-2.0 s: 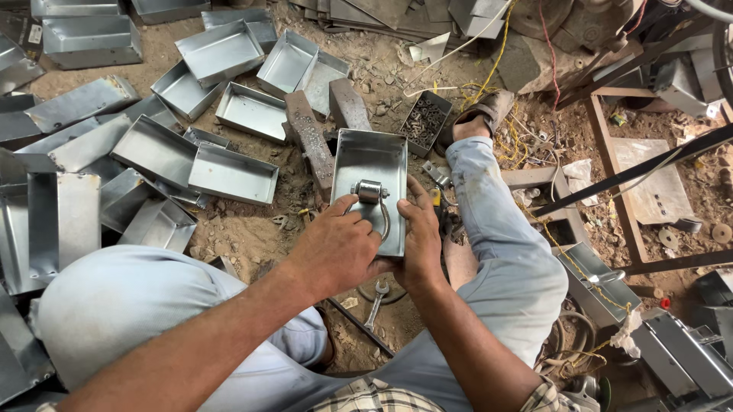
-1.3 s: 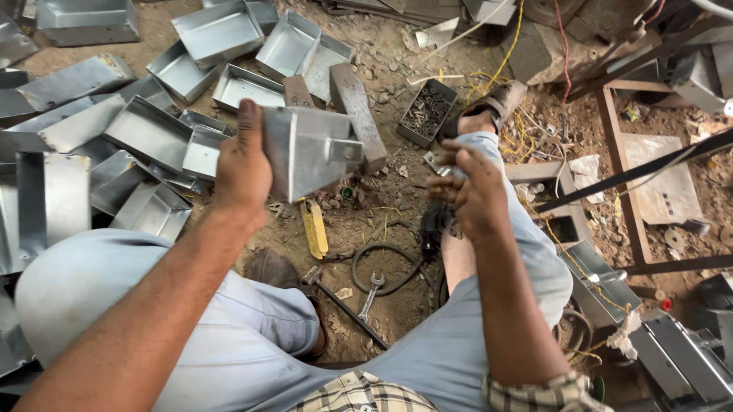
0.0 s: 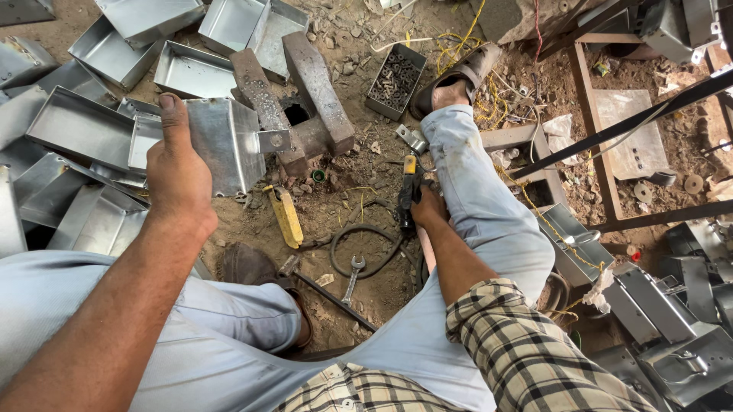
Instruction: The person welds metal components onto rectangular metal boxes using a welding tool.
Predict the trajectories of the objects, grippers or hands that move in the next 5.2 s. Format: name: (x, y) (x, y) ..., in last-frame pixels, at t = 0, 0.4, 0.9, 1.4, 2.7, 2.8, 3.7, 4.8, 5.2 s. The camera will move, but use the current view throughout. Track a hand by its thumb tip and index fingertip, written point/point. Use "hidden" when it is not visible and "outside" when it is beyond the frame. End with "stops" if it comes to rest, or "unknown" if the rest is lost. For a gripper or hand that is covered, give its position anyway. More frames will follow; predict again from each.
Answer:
rectangular metal box with latch: (227, 147) (227, 151) (244, 147) (277, 128) (295, 122) (298, 121) (290, 125) stops
yellow and black welding electrode holder: (408, 192) (410, 195) (412, 194) (409, 189) (406, 177) (404, 177) (376, 153) (377, 146) (403, 168)
left hand: (165, 101)/(216, 118) (173, 105)/(219, 137) (185, 103)/(233, 135) (202, 123)/(237, 125) (259, 115)/(268, 121) (257, 111)/(255, 127) (376, 209)/(370, 194) (389, 219)/(374, 201) (379, 230)/(390, 177)
right hand: (409, 204)/(420, 191) (416, 197)/(421, 196) (399, 204)/(425, 189) (405, 195)/(420, 180) (409, 180)/(416, 165) (407, 181)/(411, 170) (455, 172)/(411, 141) (400, 202)/(437, 165) (384, 211)/(384, 183)

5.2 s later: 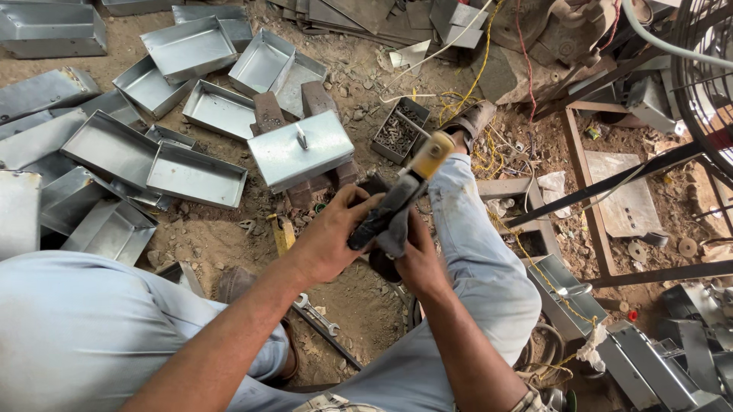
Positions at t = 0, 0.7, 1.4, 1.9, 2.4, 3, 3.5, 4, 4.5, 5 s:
rectangular metal box with latch: (300, 151) (300, 151) (300, 151) (301, 150) (306, 149) (305, 127) (281, 134) (284, 131) (278, 129) (275, 129)
yellow and black welding electrode holder: (400, 192) (400, 195) (391, 199) (395, 200) (394, 198) (398, 198) (372, 206) (340, 180) stops
left hand: (376, 249)/(388, 200) (389, 240)/(358, 233) (357, 250)/(367, 231) (241, 146)/(263, 161) (241, 141)/(272, 151) (268, 96)/(287, 104) (246, 104)/(258, 112) (253, 102)/(263, 116) (253, 102)/(266, 120) (249, 105)/(260, 120)
right hand: (382, 233)/(383, 207) (380, 220)/(392, 197) (380, 221)/(381, 216) (382, 224)/(386, 218) (383, 223)/(388, 212) (382, 225)/(392, 207) (356, 235)/(374, 210) (318, 206)/(343, 189) stops

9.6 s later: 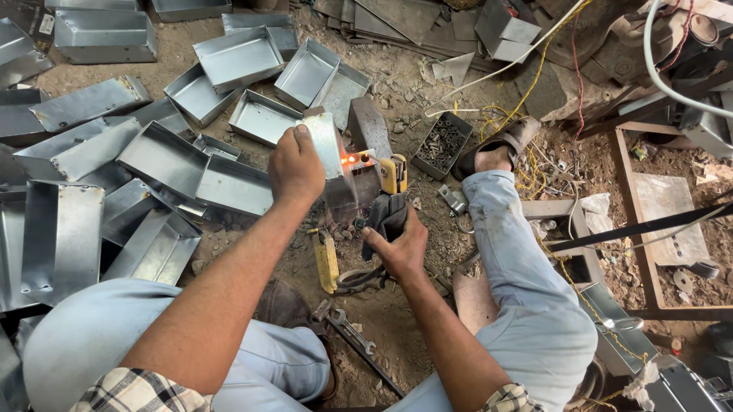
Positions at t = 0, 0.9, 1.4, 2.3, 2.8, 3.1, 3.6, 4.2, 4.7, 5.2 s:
rectangular metal box with latch: (329, 156) (320, 172) (318, 192) stops
yellow and black welding electrode holder: (388, 206) (408, 209) (377, 220) (352, 225) (340, 228) (339, 228) (342, 230) (353, 220) (347, 225) (341, 227)
left hand: (302, 125)/(308, 140) (279, 140)/(299, 145) (270, 201)/(289, 203) (276, 203)/(294, 201) (274, 204)/(292, 203) (274, 207)/(295, 210) (277, 204)/(293, 201) (271, 207)/(289, 206) (274, 204)/(291, 202) (273, 205)/(293, 208)
right hand: (365, 229)/(388, 212) (386, 233)/(400, 215) (356, 245)/(369, 232) (330, 249)/(344, 235) (321, 254)/(335, 244) (319, 255)/(335, 242) (322, 258)/(335, 244) (333, 247)/(349, 234) (328, 252)/(342, 236) (324, 254)/(340, 245)

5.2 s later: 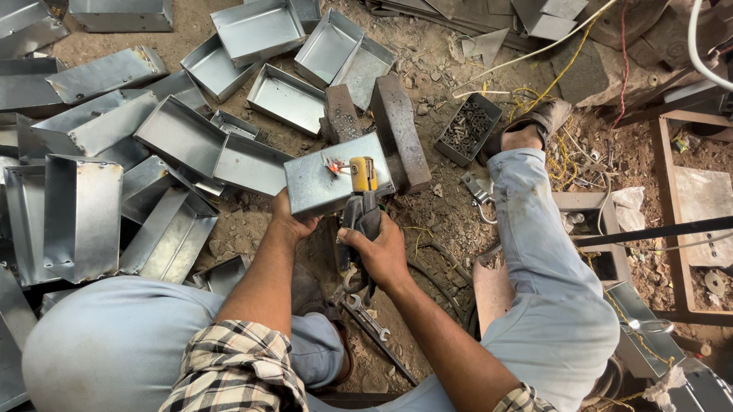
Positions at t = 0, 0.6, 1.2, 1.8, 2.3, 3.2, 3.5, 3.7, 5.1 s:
rectangular metal box with latch: (334, 176) (336, 176) (341, 174) (361, 194) (354, 192) (349, 192) (348, 193) (348, 193) (360, 170)
yellow and black welding electrode holder: (362, 207) (365, 209) (428, 196) (421, 222) (414, 219) (411, 220) (410, 222) (408, 220) (449, 217)
left hand: (293, 184)/(313, 188) (293, 182)/(308, 181) (294, 181)/(311, 182) (309, 193)/(321, 194) (309, 199)/(324, 192) (315, 197)/(329, 191) (309, 197)/(326, 190) (310, 197)/(326, 191) (311, 154)/(329, 172)
right hand: (344, 233)/(359, 226) (346, 234)/(352, 223) (408, 220)/(421, 213) (401, 250)/(415, 234) (392, 250)/(413, 232) (386, 249)/(405, 235) (385, 252)/(405, 237) (386, 250)/(405, 239) (422, 248)/(440, 228)

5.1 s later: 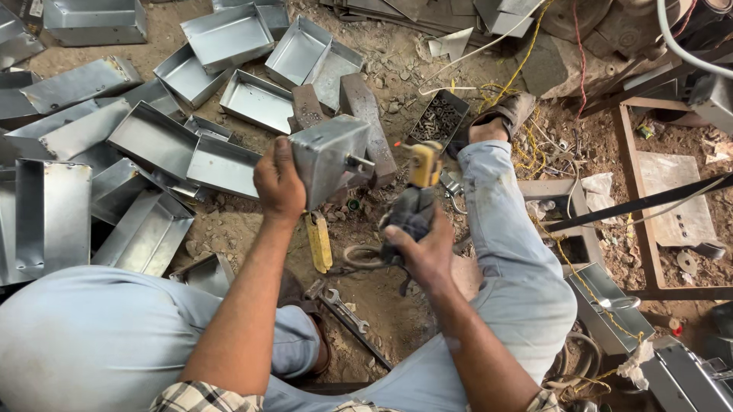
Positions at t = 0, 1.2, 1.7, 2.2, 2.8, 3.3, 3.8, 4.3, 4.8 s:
rectangular metal box with latch: (328, 158) (339, 161) (338, 161) (342, 161) (343, 160) (342, 159) (339, 157) (355, 145) (351, 142)
yellow and black welding electrode holder: (415, 198) (389, 206) (381, 209) (382, 211) (399, 203) (407, 199) (429, 195) (433, 193) (407, 192)
left hand: (277, 144)/(299, 163) (294, 145)/(304, 163) (294, 146)/(304, 166) (300, 147)/(311, 162) (299, 147)/(312, 163) (296, 146)/(307, 162) (268, 141)/(302, 148) (291, 124)/(307, 143) (345, 197)/(344, 192)
right hand: (390, 228)/(408, 211) (368, 236)/(387, 222) (363, 241)/(382, 228) (363, 235)/(376, 231) (374, 235)/(389, 222) (384, 229)/(399, 211) (401, 223)/(415, 207) (407, 218)/(421, 205) (385, 220)/(400, 206)

